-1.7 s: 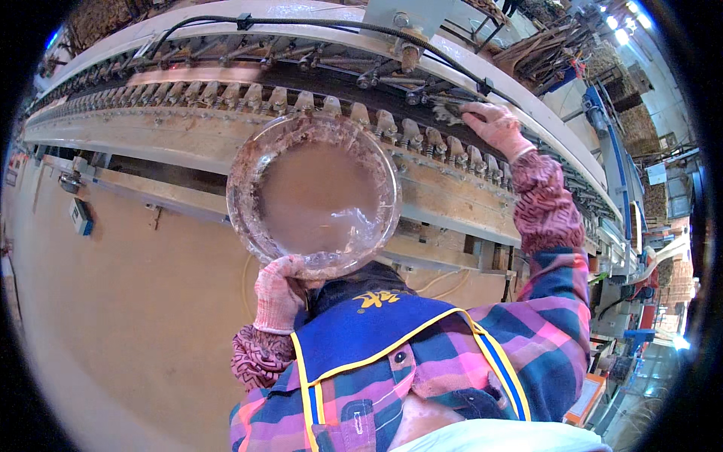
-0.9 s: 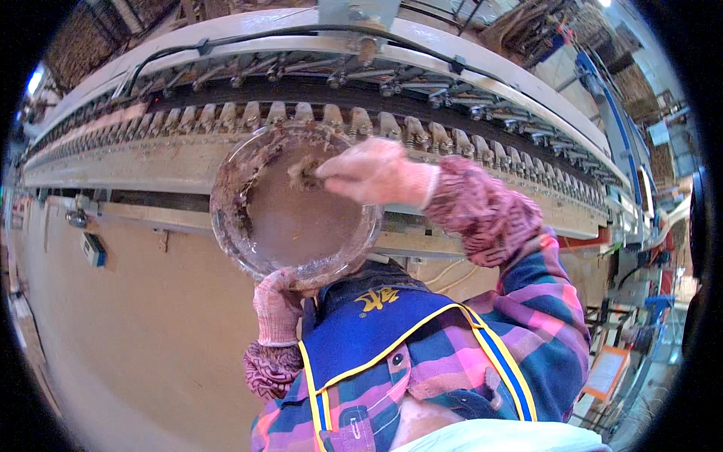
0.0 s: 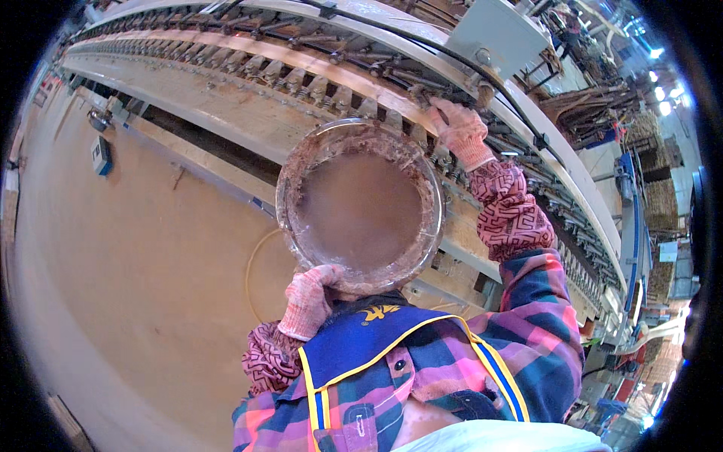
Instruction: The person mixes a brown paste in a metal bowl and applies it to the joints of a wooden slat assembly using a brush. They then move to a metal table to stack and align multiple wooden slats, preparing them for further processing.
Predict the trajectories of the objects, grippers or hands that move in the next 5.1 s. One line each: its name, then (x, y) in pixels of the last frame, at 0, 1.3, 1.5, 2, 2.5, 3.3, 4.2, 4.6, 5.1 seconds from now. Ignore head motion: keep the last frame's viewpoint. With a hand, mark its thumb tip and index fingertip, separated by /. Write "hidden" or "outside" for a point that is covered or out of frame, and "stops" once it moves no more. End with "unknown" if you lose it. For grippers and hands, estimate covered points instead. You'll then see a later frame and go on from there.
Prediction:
metal bowl of brown paste: (359, 207) (300, 220) (295, 224) (301, 241) (274, 228) (112, 113) (106, 101) (99, 101) (119, 90)
paste brush: (430, 103) (308, 97) (291, 93) (313, 115) (288, 89) (174, 34) (131, 19) (136, 24) (118, 44)
left hand: (334, 271)/(345, 271) (289, 291)/(292, 276) (289, 284)/(291, 275) (296, 296)/(297, 289) (272, 288)/(268, 277) (91, 152)/(94, 152) (84, 143)/(89, 143) (78, 139)/(83, 138) (94, 130)/(97, 125)
right hand: (431, 108)/(434, 97) (309, 101)/(313, 89) (295, 98)/(299, 85) (309, 114)/(313, 100) (289, 93)/(290, 81) (171, 36)/(177, 30) (130, 25)/(135, 19) (133, 28)/(138, 23) (120, 40)/(124, 39)

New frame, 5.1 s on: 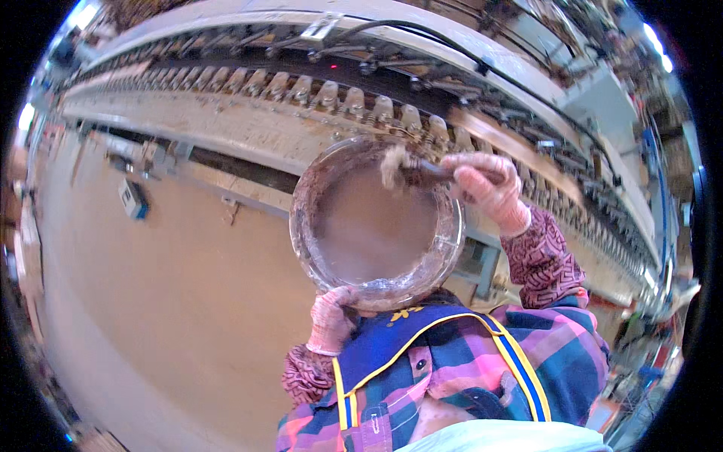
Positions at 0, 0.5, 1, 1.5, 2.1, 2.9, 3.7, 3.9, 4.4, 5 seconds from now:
metal bowl of brown paste: (376, 224) (512, 268) (596, 390) (591, 420) (602, 402) (633, 354) (649, 310) (649, 305) (651, 302) (643, 317)
paste brush: (429, 172) (611, 294) (609, 414) (595, 436) (611, 414) (641, 361) (656, 318) (657, 312) (659, 306) (655, 317)
left hand: (357, 296)/(356, 286) (500, 327)/(503, 331) (582, 406)/(582, 407) (586, 422)/(585, 424) (600, 402)/(598, 403) (630, 354)/(629, 355) (647, 311)/(646, 312) (648, 304)/(647, 305) (651, 295)/(651, 297) (645, 307)/(644, 308)
right hand: (458, 177)/(447, 166) (572, 298)/(572, 289) (597, 413)/(600, 409) (584, 436)/(585, 434) (599, 416)/(600, 415) (634, 363)/(634, 361) (651, 319)/(650, 317) (652, 313)/(651, 312) (654, 306)/(654, 306) (650, 317)/(649, 318)

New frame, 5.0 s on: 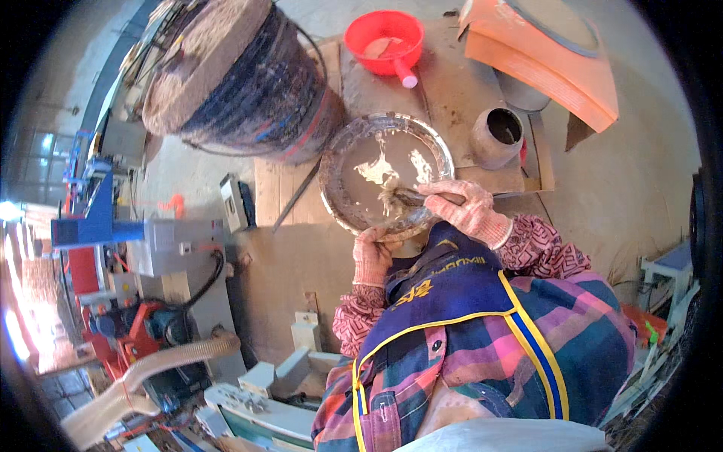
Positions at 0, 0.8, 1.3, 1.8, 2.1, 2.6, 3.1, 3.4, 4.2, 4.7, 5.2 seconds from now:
metal bowl of brown paste: (386, 176) (389, 144) (389, 144) (389, 144) (389, 144) (389, 144) hidden hidden hidden hidden hidden
paste brush: (413, 198) (504, 120) (490, 123) (490, 123) (490, 123) (490, 123) hidden hidden hidden hidden hidden
red plastic scoop: (384, 43) (384, 43) (384, 43) (384, 36) (386, 23) (398, 131) (372, 162) stops
left hand: (372, 231)/(380, 226) (352, 191)/(364, 185) (351, 229)/(353, 218) (345, 259)/(337, 245) (351, 262)/(347, 252) (382, 233)/(374, 219) (382, 236)/(365, 226) (320, 284)/(312, 284) (303, 337)/(304, 328) (218, 283)/(227, 283) (186, 210)/(192, 209)
right hand: (430, 203)/(421, 189) (501, 121)/(516, 109) (480, 123)/(501, 82) (406, 77)/(406, 65) (414, 90)/(423, 68) (450, 189)/(452, 158) (352, 246)/(334, 228) (330, 300)/(317, 297) (279, 369)/(281, 366) (203, 274)/(204, 265) (170, 218)/(174, 212)

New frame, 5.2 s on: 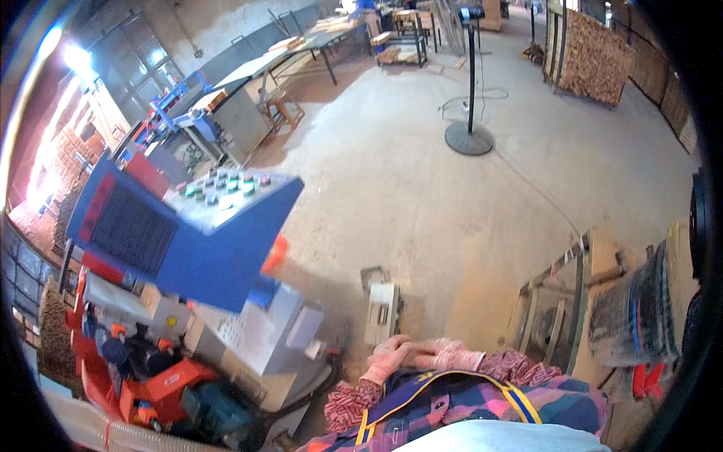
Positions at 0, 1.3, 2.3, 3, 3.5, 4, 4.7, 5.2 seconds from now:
left hand: (409, 345)/(404, 340) (380, 124)/(379, 130) (345, 140)/(344, 141) (327, 94)/(326, 95) (320, 92)/(319, 95) (320, 67)/(320, 70) (327, 60)/(326, 62) (339, 36)/(340, 39)
right hand: (417, 362)/(409, 347) (382, 119)/(382, 122) (356, 74)/(356, 77) (334, 63)/(337, 67) (335, 52)/(336, 55) (330, 44)/(332, 47) (340, 34)/(342, 37) (340, 29)/(342, 31)

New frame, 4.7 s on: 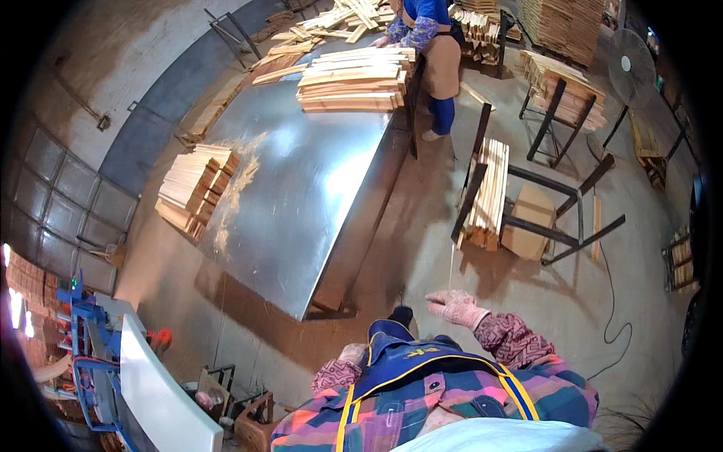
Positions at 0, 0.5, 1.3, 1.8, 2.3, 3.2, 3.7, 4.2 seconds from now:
bundle of wooden slats: (355, 77) (355, 77) (355, 77) (354, 78) (354, 75) (355, 78) (357, 84) (343, 56)
left hand: (368, 354)/(366, 351) (391, 198)/(390, 199) (357, 103)/(350, 112) (356, 102)/(356, 111) (346, 94)/(348, 105) (362, 86)/(339, 108) (338, 97)/(335, 117) (344, 65)/(341, 70)
right hand: (429, 309)/(429, 298) (411, 211)/(413, 207) (420, 70)/(421, 69) (420, 58)/(425, 63) (375, 68)/(382, 68) (378, 66)/(382, 65) (358, 57)/(359, 64) (363, 43)/(359, 54)

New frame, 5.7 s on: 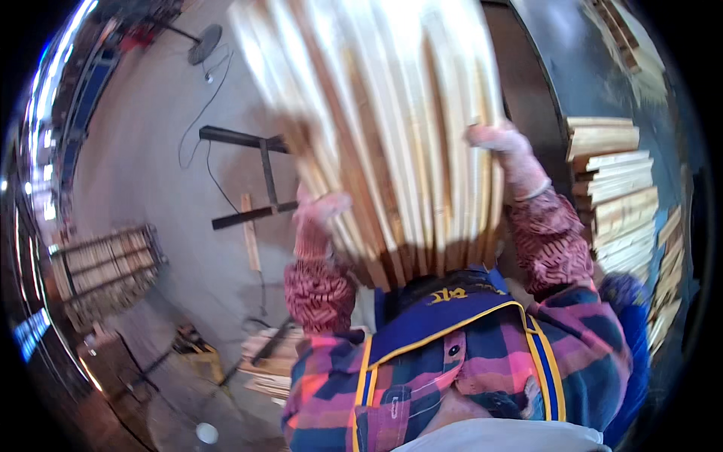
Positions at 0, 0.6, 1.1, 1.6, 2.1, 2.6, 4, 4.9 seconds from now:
bundle of wooden slats: (390, 136) (316, 152) (361, 133) stops
wide wooden slat: hidden hidden hidden (604, 219) (604, 219) (604, 219) (592, 160) (604, 121)
left hand: (335, 202)/(335, 199) (286, 172)/(293, 169) (322, 185)/(305, 182) (414, 236)/(409, 229) (562, 245)/(561, 233) (610, 195)/(608, 190) (628, 165)/(618, 152) (644, 162)/(631, 122)
right hand: (478, 134)/(467, 133) (341, 135)/(347, 145) (383, 263)/(390, 261) (451, 251)/(451, 247) (568, 281)/(569, 277) (609, 270)/(607, 268) (626, 216)/(628, 240) (639, 190)/(627, 176)

